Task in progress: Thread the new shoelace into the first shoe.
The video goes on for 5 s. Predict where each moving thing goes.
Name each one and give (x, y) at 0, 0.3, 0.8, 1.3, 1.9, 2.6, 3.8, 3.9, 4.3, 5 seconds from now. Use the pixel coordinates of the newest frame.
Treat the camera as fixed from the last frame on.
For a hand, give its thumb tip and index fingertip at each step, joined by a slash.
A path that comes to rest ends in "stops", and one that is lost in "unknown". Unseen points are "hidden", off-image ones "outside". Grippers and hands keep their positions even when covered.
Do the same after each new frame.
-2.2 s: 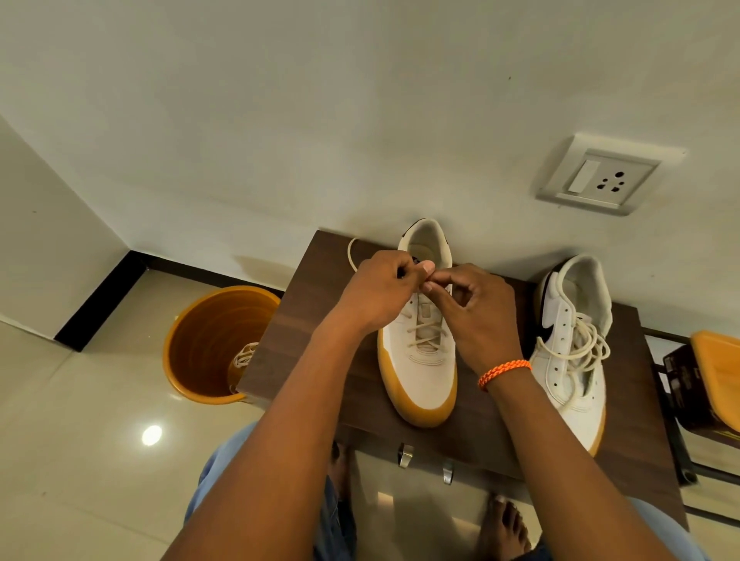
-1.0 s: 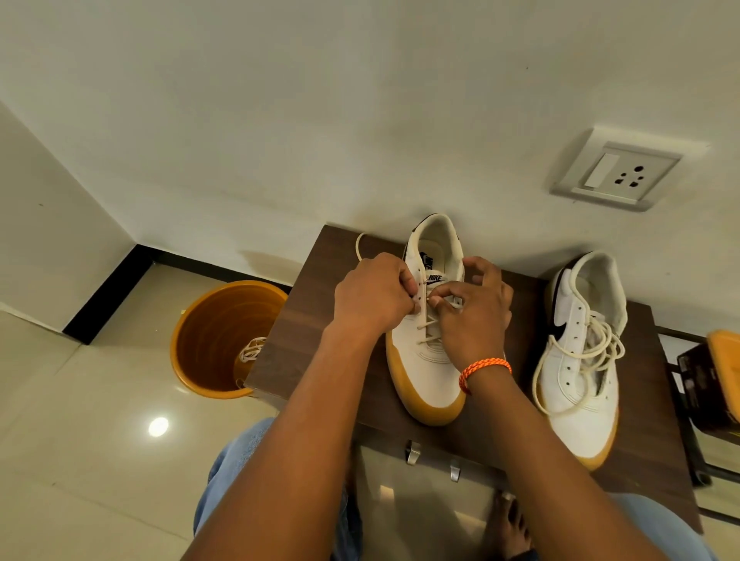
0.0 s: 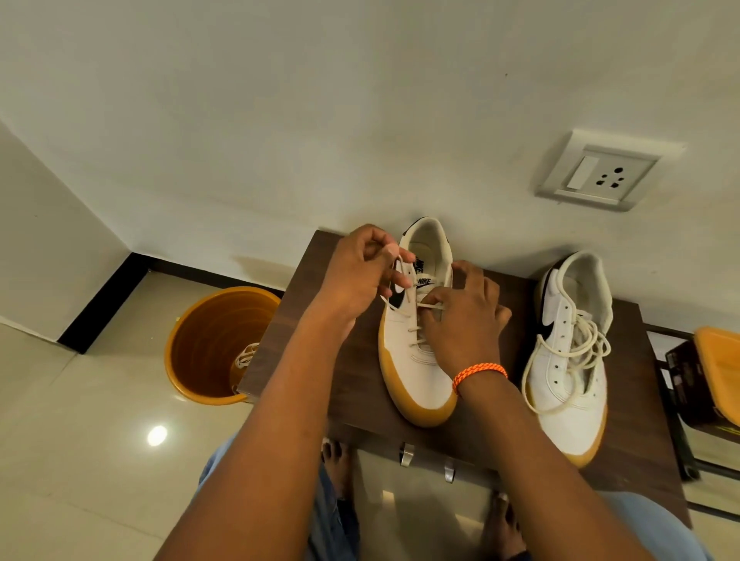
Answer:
cream shoelace: (416, 303) (421, 300) (415, 300) (415, 296) (418, 296) (415, 294) (468, 272) (468, 272) (398, 319) (359, 313)
left hand: (388, 246)/(391, 251) (411, 297)/(400, 307) (392, 243)/(392, 260) (406, 271)/(407, 283) (412, 291)/(406, 292) (410, 300)/(401, 303) (407, 227)/(415, 263) (393, 214)/(401, 244) (313, 189)/(328, 201) (347, 255)/(350, 274)
right hand: (421, 310)/(422, 303) (419, 296)/(423, 290) (421, 303)/(422, 297) (422, 307)/(423, 302) (423, 295)/(425, 288) (424, 300)/(424, 298) (548, 255)/(547, 272) (541, 269)/(545, 285) (448, 306)/(447, 324) (409, 307)/(397, 307)

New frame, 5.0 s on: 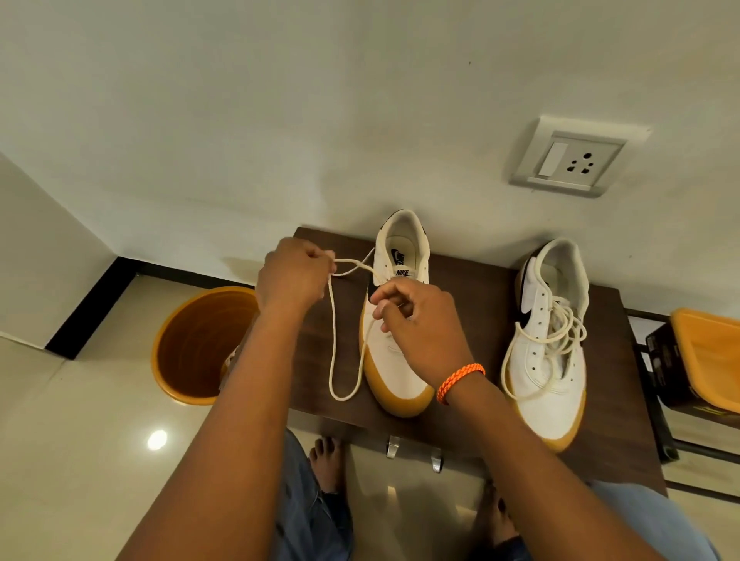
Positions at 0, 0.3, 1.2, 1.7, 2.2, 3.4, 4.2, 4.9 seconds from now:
cream shoelace: (338, 307) (342, 298) (409, 295) (414, 295) (416, 305) (419, 299) stops
left hand: (325, 250)/(329, 269) (340, 282)/(319, 282) (402, 276)/(405, 273) (412, 275)/(412, 275) (407, 289)/(414, 289) (426, 306)/(423, 294) (431, 306)/(422, 293) (430, 308)/(408, 300)
right hand: (384, 299)/(372, 299) (378, 305)/(367, 308) (441, 281)/(430, 286) (435, 273)/(427, 280) (443, 291)/(429, 296) (424, 290)/(431, 293) (434, 287)/(432, 290) (451, 273)/(449, 277)

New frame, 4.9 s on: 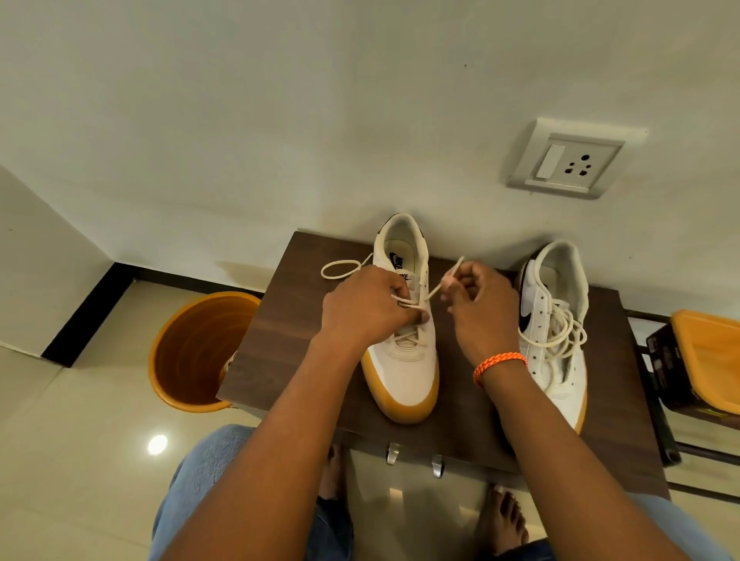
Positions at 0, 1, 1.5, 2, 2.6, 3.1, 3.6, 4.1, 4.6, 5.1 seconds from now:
cream shoelace: (416, 302) (423, 298) (439, 278) (413, 304) (412, 301) (407, 300) (400, 298) stops
left hand: (429, 312)/(406, 304) (401, 245)/(417, 247) (370, 236)/(400, 231) (415, 260)/(433, 242) (405, 255)/(422, 243) (409, 258)/(418, 239) (373, 254)/(381, 261) (384, 284)/(380, 281) stops
right hand: (450, 276)/(448, 280) (499, 241)/(475, 244) (529, 258)/(504, 275) (426, 271)/(419, 259) (434, 268)/(426, 259) (424, 272)/(424, 258) (409, 285)/(412, 283) (402, 288)/(406, 287) (399, 288)/(397, 285) (403, 289)/(400, 282)

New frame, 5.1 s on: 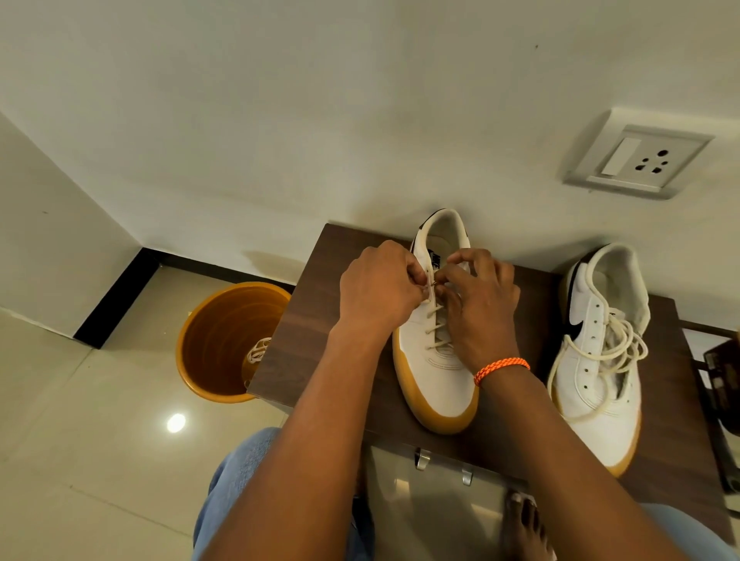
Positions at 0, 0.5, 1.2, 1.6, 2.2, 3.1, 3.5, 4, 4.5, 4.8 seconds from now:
cream shoelace: (434, 301) (437, 296) (443, 290) (443, 292) (442, 289) (438, 291) (431, 294) (419, 294) (476, 260) (488, 256)
left hand: (428, 287)/(423, 282) (423, 277)/(422, 282) (435, 282)/(426, 278) (426, 251)/(427, 260) (432, 279)/(422, 292) (427, 277)/(420, 286) (414, 237)/(414, 254) (408, 241)/(409, 238) (454, 234)/(473, 266) (449, 217)/(450, 271)
right hand: (443, 290)/(439, 282) (443, 289)/(447, 278) (448, 289)/(448, 285) (454, 293)/(456, 295) (447, 286)/(452, 279) (445, 293)/(449, 283) (446, 303)/(444, 280) (417, 295)/(419, 292) (537, 234)/(533, 235) (561, 242)/(553, 240)

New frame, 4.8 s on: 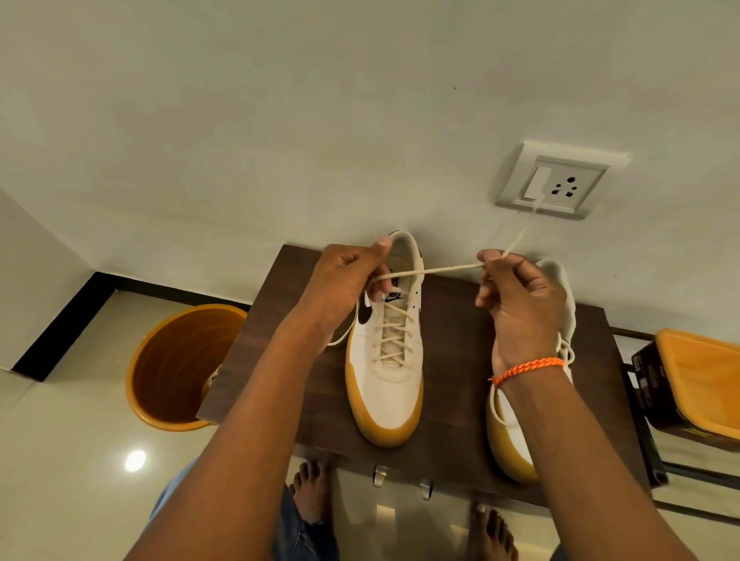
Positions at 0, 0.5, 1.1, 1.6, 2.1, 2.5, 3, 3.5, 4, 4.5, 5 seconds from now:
cream shoelace: (425, 273) (393, 295) (400, 298) (404, 315) (403, 312) (403, 316) (405, 319) (402, 318) (402, 316) (404, 316) (413, 308)
left hand: (387, 237)/(391, 287) (327, 245)/(333, 256) (406, 288)/(409, 290) (400, 293)/(395, 291) (406, 300)/(407, 296) (407, 302)/(404, 300) (404, 297)/(403, 296) (404, 301)/(400, 300) (406, 300)/(403, 296) (402, 300)/(405, 299) (422, 318)/(409, 304)
right hand: (490, 258)/(484, 257) (454, 279)/(431, 275) (428, 292)/(423, 284) (435, 304)/(425, 291) (420, 311)/(419, 297) (416, 311)/(419, 295) (417, 312)/(419, 295) (417, 312)/(418, 298) (419, 311)/(419, 295) (423, 306)/(418, 305) (452, 289)/(445, 288)

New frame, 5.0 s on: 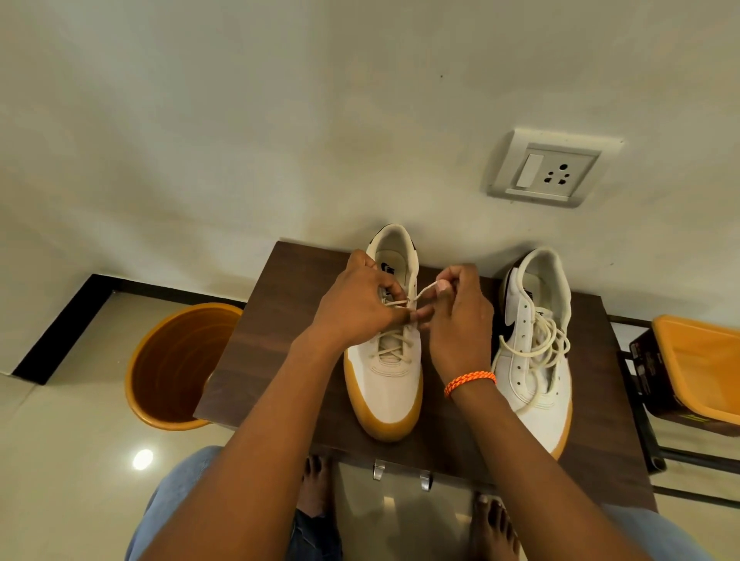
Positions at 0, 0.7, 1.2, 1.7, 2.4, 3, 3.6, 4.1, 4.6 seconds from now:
cream shoelace: (407, 302) (412, 302) (413, 300) (404, 303) (403, 302) (397, 299) (395, 303) (389, 283) (376, 298)
left hand: (417, 312)/(403, 297) (416, 313)/(408, 289) (417, 312)/(411, 289) (417, 311)/(410, 289) (416, 312)/(409, 289) (393, 273)/(396, 269) (379, 283)/(364, 312) (375, 218)/(377, 261) (332, 197)/(342, 218)
right hand: (446, 282)/(438, 281) (456, 263)/(455, 270) (430, 283)/(428, 285) (416, 296)/(420, 300) (419, 290)/(420, 292) (424, 280)/(426, 280) (423, 275)/(418, 275) (396, 275)/(401, 248) (387, 302)/(382, 306)

